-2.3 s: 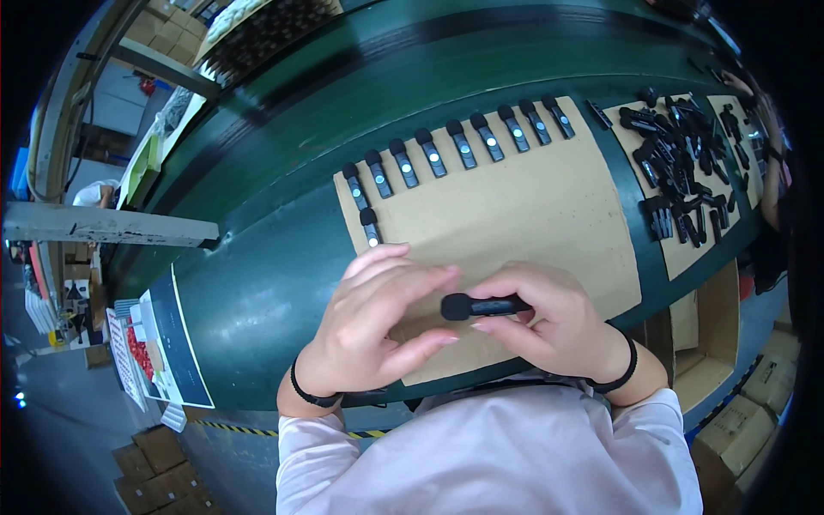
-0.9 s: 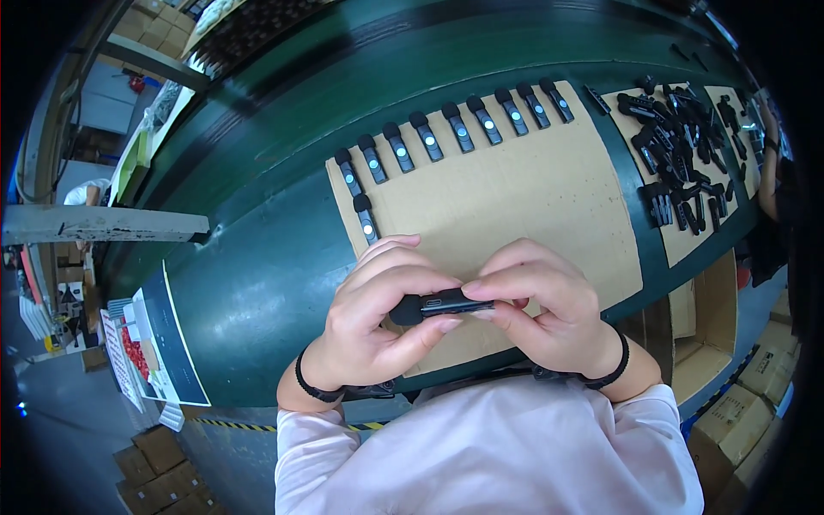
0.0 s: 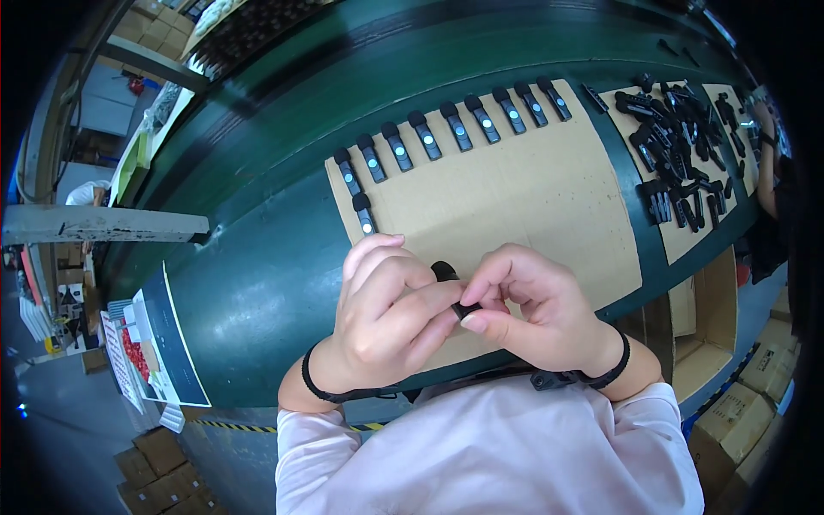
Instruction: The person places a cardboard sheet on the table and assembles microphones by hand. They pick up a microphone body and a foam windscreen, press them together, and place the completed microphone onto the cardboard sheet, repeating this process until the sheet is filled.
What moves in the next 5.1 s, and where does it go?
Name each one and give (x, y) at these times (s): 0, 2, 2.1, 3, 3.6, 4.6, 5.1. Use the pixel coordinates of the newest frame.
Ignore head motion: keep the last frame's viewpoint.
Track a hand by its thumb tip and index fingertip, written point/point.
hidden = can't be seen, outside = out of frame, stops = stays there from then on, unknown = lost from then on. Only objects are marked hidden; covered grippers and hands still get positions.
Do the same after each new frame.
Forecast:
black clip-on microphone: (455, 291) (388, 206) stops
black clip-on microphone: hidden hidden hidden (674, 169) (629, 195) (448, 286) (442, 287)
left hand: (440, 313)/(452, 289) (356, 268)/(339, 244) (355, 268)/(340, 245) (371, 267)/(361, 246) (405, 283)/(400, 255) (447, 307)/(438, 270) (442, 304)/(440, 270)
right hand: (471, 329)/(460, 299) (682, 197)/(683, 189) (680, 201)/(682, 193) (669, 171)/(675, 165) (631, 213)/(637, 190) (483, 301)/(477, 266) (479, 301)/(483, 268)

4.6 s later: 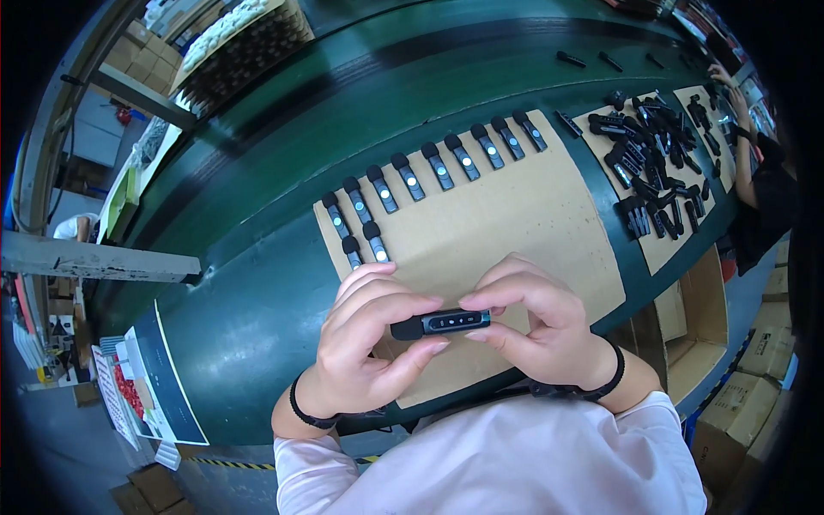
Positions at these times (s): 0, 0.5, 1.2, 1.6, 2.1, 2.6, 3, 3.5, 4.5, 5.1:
black clip-on microphone: (440, 323) (434, 324) (451, 329) (414, 267) (408, 250) (403, 236) stops
black clip-on microphone: (570, 59) (570, 59) (570, 59) (570, 59) (570, 59) (570, 59) (570, 59) (474, 59) (419, 340) (437, 326)
left hand: (440, 341)/(430, 309) (435, 339)/(431, 309) (441, 336)/(444, 308) (318, 217)/(306, 210) (341, 230)/(328, 245) (335, 234)/(317, 247) (309, 220)/(296, 235) (331, 250)/(311, 260) (430, 335)/(427, 311) (432, 328)/(433, 302)
right hand: (473, 333)/(466, 302) (470, 334)/(471, 303) (471, 331)/(461, 309) (450, 273)/(429, 257) (449, 271)/(430, 261) (477, 229)/(460, 209) (533, 77)/(531, 65) (519, 75)/(515, 65) (471, 337)/(466, 299) (468, 334)/(469, 301)

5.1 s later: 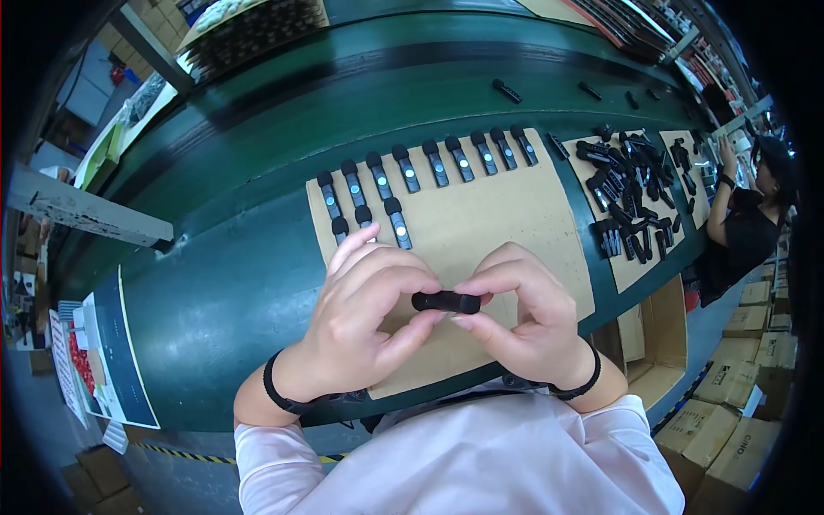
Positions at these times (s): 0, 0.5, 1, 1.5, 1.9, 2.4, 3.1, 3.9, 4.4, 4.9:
black clip-on microphone: (445, 303) (439, 299) (435, 227) (428, 216) stops
black clip-on microphone: (506, 90) (506, 90) (506, 90) (506, 90) (506, 90) (425, 95) (395, 269) (404, 291) (416, 296) (410, 321)
left hand: (421, 315)/(429, 286) (438, 314)/(430, 281) (440, 338)/(419, 308) (441, 339)/(421, 317) (439, 340)/(418, 315) (444, 342)/(425, 317) (416, 293)/(415, 253) (418, 312)/(416, 278) (426, 309)/(432, 282) (440, 314)/(442, 293)
right hand: (460, 322)/(467, 287) (462, 308)/(454, 281) (458, 250)/(438, 232) (453, 247)/(433, 230) (455, 136)/(446, 120) (453, 106)/(459, 96) (469, 285)/(448, 255) (451, 314)/(457, 274) (450, 314)/(449, 276) (453, 326)/(451, 298)

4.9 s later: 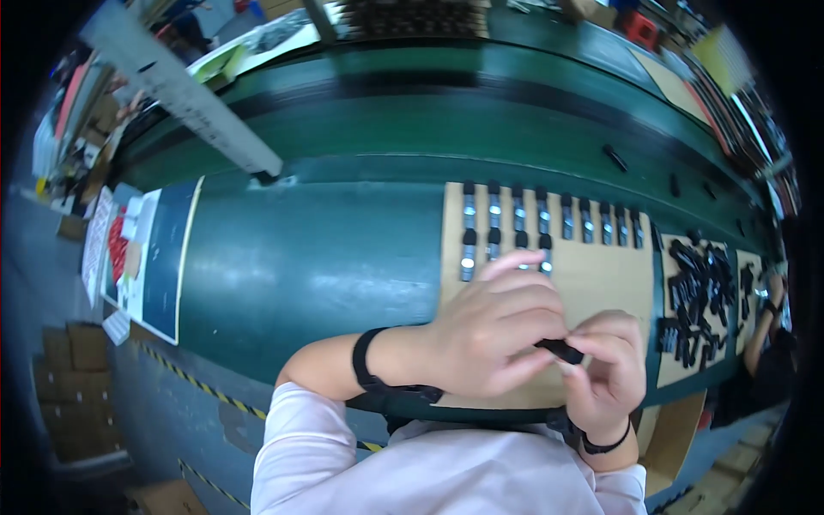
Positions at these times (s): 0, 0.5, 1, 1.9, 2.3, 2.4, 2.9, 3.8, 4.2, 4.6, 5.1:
black clip-on microphone: (559, 349) (557, 348) (589, 302) (567, 262) stops
black clip-on microphone: (615, 157) (615, 157) (615, 157) (615, 157) (615, 157) (615, 157) (615, 157) (510, 117) (425, 150) (456, 403) (515, 401)
black clip-on microphone: (675, 184) (675, 184) (675, 184) (675, 184) (675, 184) (675, 184) (675, 184) (643, 149) (708, 272) (648, 454) (595, 406)
left hand: (544, 349)/(558, 332) (548, 354)/(558, 334) (529, 382)/(538, 341) (510, 386)/(514, 353) (508, 385)/(518, 350) (508, 385)/(520, 348) (488, 161)/(479, 143) (502, 127)/(503, 117) (420, 152)/(421, 141) (444, 387)/(440, 365) (497, 402)/(498, 379)
right hand: (556, 363)/(571, 340) (565, 358)/(577, 334) (601, 313)/(599, 291) (575, 295)/(572, 279) (616, 290)/(615, 268) (640, 273)/(640, 252) (650, 189)/(644, 175) (635, 169)/(630, 154) (686, 257)/(684, 241) (617, 409)/(627, 392) (558, 400)/(575, 376)

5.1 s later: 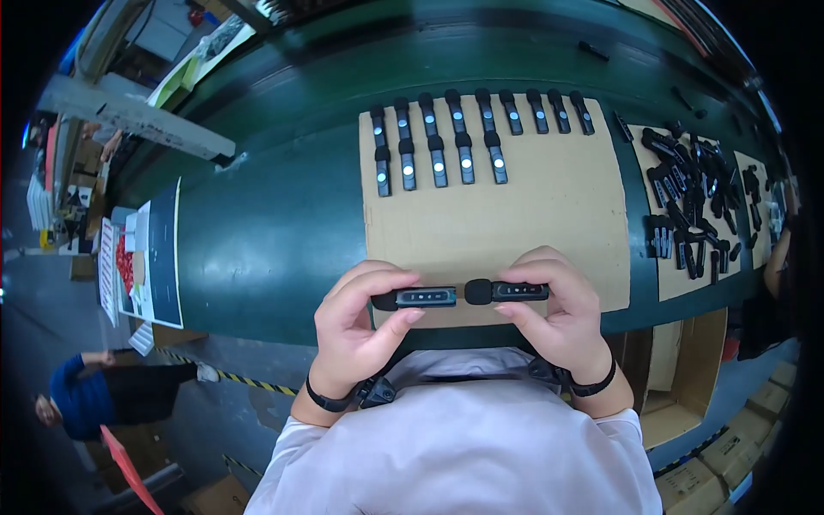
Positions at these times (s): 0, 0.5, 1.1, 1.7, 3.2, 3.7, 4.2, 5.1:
black clip-on microphone: (415, 297) (409, 269) (418, 282) (440, 267) (377, 222) (407, 226) (536, 164) (547, 156)
black clip-on microphone: (506, 292) (485, 260) (495, 277) (515, 257) (525, 165) (521, 155) stops
left hand: (421, 311)/(411, 282) (417, 295)/(410, 267) (419, 302)/(415, 276) (429, 282)/(433, 259) (379, 244)/(370, 216) (416, 251)/(409, 220) (402, 250)/(392, 226) (307, 169)/(306, 167)
right hand: (498, 305)/(506, 271) (487, 290)/(492, 260) (487, 299)/(497, 272) (515, 285)/(524, 246) (550, 194)/(536, 178) (534, 209)/(515, 182) (562, 187)/(549, 160) (577, 171)/(577, 150)

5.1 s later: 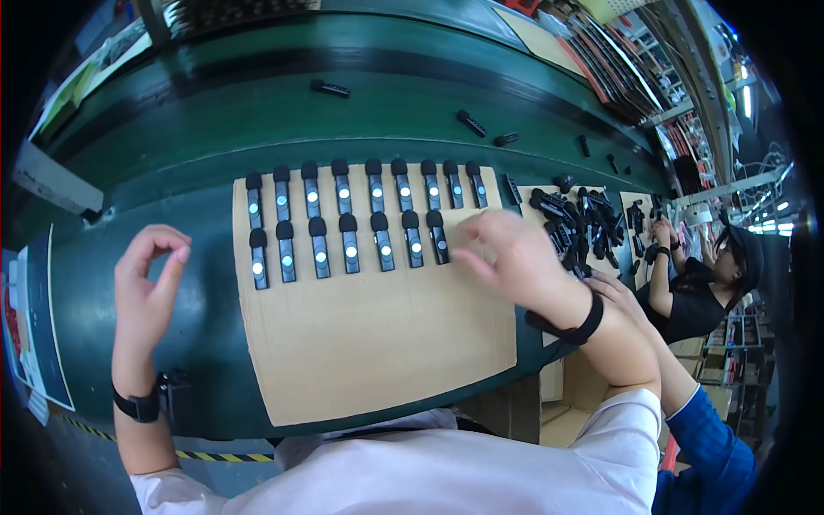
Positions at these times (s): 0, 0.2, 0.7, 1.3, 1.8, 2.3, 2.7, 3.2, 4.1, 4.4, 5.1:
black clip-on microphone: (330, 88) (330, 88) (330, 88) (303, 85) (399, 240) (351, 336) (379, 343) (378, 343) (361, 352) (360, 356) (383, 358)
black clip-on microphone: (471, 124) (471, 124) (446, 118) (525, 200) (522, 234) (523, 248) stops
black clip-on microphone: (506, 139) (506, 139) (463, 115) (542, 207) (533, 236) (532, 246) stops
left hand: (180, 251)/(178, 249) (176, 174)/(173, 175) (248, 99)/(251, 88) (246, 103)/(252, 91) (189, 175)/(196, 151) (316, 346)/(311, 319) (351, 370)/(351, 332) (359, 370)/(355, 335) (369, 380)/(367, 345) (367, 380)/(371, 350) (370, 385)/(375, 352)
right hand: (468, 248)/(471, 228) (507, 180)/(511, 164) (456, 126)/(459, 115) (531, 220)/(534, 205) (527, 250)/(530, 222) (490, 343)/(504, 298) (411, 376)/(421, 346) (410, 370)/(426, 339) (401, 371)/(410, 351) (394, 373)/(406, 345) (401, 377)/(409, 357)

